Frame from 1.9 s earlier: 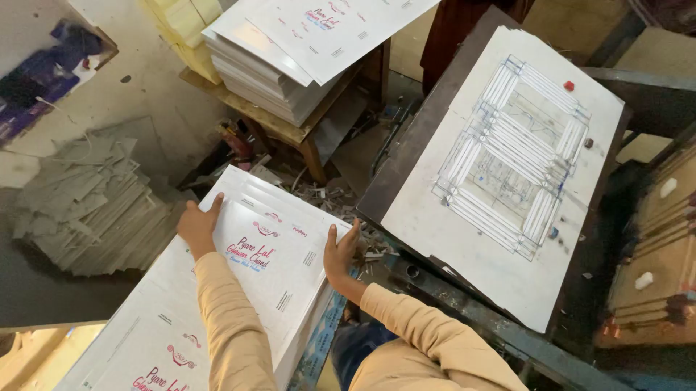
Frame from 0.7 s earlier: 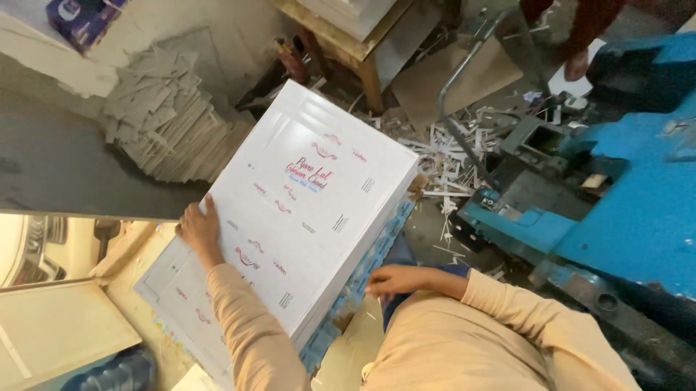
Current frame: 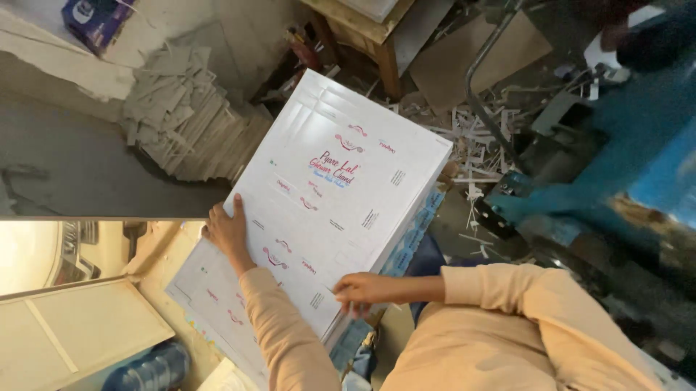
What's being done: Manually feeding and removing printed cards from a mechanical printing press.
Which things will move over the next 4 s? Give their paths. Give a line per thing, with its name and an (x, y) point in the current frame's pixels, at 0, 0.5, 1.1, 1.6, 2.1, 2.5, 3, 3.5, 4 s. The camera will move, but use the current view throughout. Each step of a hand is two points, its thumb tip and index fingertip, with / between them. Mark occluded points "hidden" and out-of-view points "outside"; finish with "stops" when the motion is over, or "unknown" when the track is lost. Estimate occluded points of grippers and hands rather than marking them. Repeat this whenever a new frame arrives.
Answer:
thin white paper strip: hidden hidden hidden hidden hidden (392, 218) (391, 228) (394, 245) (461, 267)
left hand: (239, 195)/(219, 198) (238, 192)/(222, 198) (237, 195)/(224, 199) (228, 179)/(221, 179) (405, 192)/(401, 187) (400, 187)/(397, 181) (400, 189)/(397, 184) (400, 188)/(398, 184) (507, 266)/(519, 240)
right hand: (336, 295)/(336, 300) (373, 285)/(372, 295) (351, 270)/(347, 294) (395, 227)/(395, 245) (400, 210)/(398, 220) (400, 205)/(397, 214) (405, 208)/(400, 215) (418, 249)/(417, 251) (473, 255)/(469, 247)

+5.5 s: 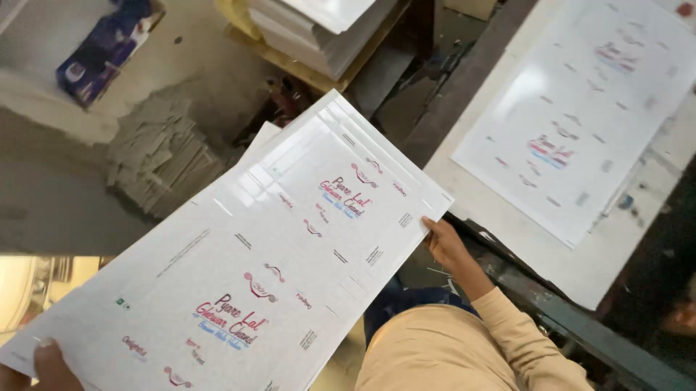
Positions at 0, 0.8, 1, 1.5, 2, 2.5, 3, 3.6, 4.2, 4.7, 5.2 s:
printed white card sheet: (266, 266) (230, 278) (247, 267) (248, 274) (240, 265) (281, 235) (281, 235) hidden hidden hidden hidden
printed white card sheet: (582, 106) (582, 106) (582, 106) (582, 106) (582, 106) (582, 106) (597, 110) (299, 226) (236, 248) (267, 254) (269, 252)
right hand: (425, 219)/(418, 216) (391, 198)/(389, 202) (390, 201)/(395, 198) (382, 210)/(389, 193) (378, 218)/(384, 190) (464, 274)/(456, 261) (522, 272)/(500, 268) (437, 213)/(431, 208) (400, 158)/(405, 139) (384, 179)/(388, 168) (384, 180)/(387, 171)

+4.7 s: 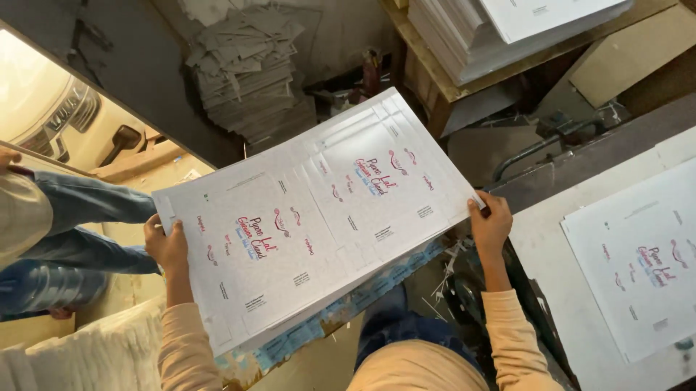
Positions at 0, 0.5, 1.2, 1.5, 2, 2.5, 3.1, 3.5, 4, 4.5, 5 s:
printed white card sheet: (315, 212) (313, 211) (301, 211) (306, 193) (306, 193) (306, 193) hidden hidden hidden hidden hidden
printed white card sheet: (642, 261) (642, 261) outside outside outside outside (396, 239) (329, 225) (324, 231) (327, 224) (341, 222)
left hand: (180, 221)/(164, 216) (189, 230)/(163, 224) (201, 234)/(162, 232) (417, 273)/(426, 252) (610, 288)/(604, 264) (578, 220)/(564, 215) (196, 214)/(180, 204) (186, 220)/(167, 222) (168, 223)/(144, 216) (189, 227)/(164, 231) (199, 221)/(169, 221)
right hand: (469, 200)/(479, 191) (470, 201)/(477, 194) (475, 205)/(477, 198) (475, 274)/(474, 267) (522, 345)/(528, 335) (549, 350)/(546, 339) (509, 249)/(504, 240) (482, 214)/(487, 204) (487, 210)/(495, 201) (480, 215)/(486, 207) (479, 216)/(478, 205)

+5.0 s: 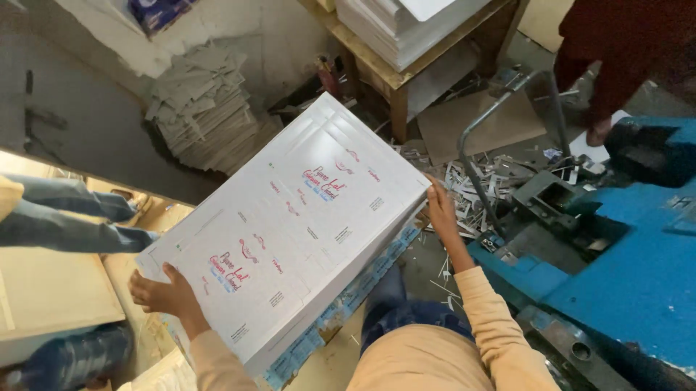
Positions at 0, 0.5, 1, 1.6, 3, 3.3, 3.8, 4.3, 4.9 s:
printed white card sheet: (281, 230) (343, 204) (343, 204) (343, 204) hidden hidden hidden hidden hidden
printed white card sheet: outside outside outside (488, 185) (300, 244) (297, 247) (354, 236) stops
left hand: (170, 265)/(139, 272) (520, 335)/(541, 316) (585, 234)/(578, 223) (371, 162)/(360, 165) (182, 280)/(161, 283) (178, 278)/(160, 282) (391, 277)/(387, 261) outside (624, 294)/(614, 254)
right hand: (430, 192)/(428, 181) (458, 306)/(460, 294) (490, 302)/(502, 288) (507, 242)/(483, 240) (445, 187)/(447, 180) (436, 189)/(442, 185) (440, 241)/(441, 235) (467, 305)/(474, 295) (482, 301)/(491, 288)

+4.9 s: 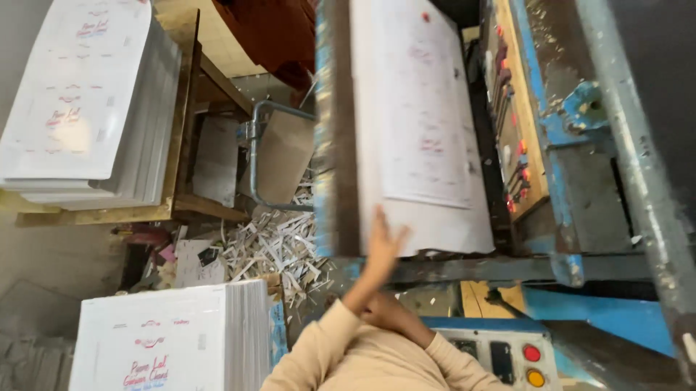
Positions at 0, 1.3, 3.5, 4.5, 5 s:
printed white card sheet: (424, 109) outside outside stops
printed white card sheet: (76, 76) (76, 76) hidden (366, 119) (243, 294)
left hand: (404, 231)/(380, 208) outside outside (329, 201)/(330, 206) outside
right hand: (354, 316)/(354, 296) (280, 265)/(275, 264) (327, 336)/(320, 316) (370, 306)/(368, 294) (352, 253)/(342, 259)

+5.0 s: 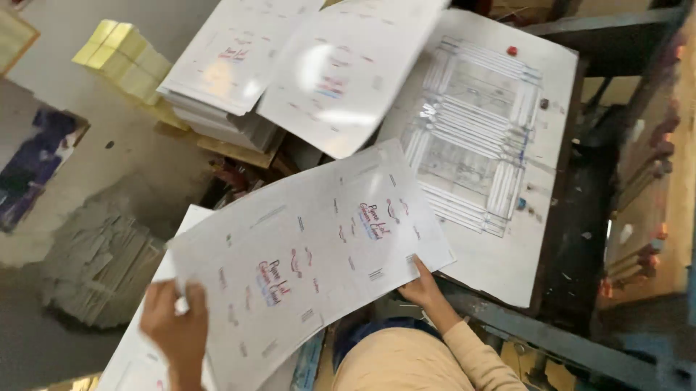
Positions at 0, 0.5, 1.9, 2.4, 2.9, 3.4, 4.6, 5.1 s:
printed white card sheet: (310, 255) (187, 353) (178, 357) (180, 337) (180, 337) (180, 337) hidden hidden
printed white card sheet: (348, 65) (348, 65) hidden hidden hidden (473, 138) (149, 341) (136, 363)
right hand: (412, 261)/(400, 262) (353, 223)/(345, 216) (300, 238)/(304, 228) (376, 308)/(374, 304) (390, 299)/(387, 293) (408, 300)/(406, 294) (352, 231)/(348, 226) (303, 233)/(303, 220)

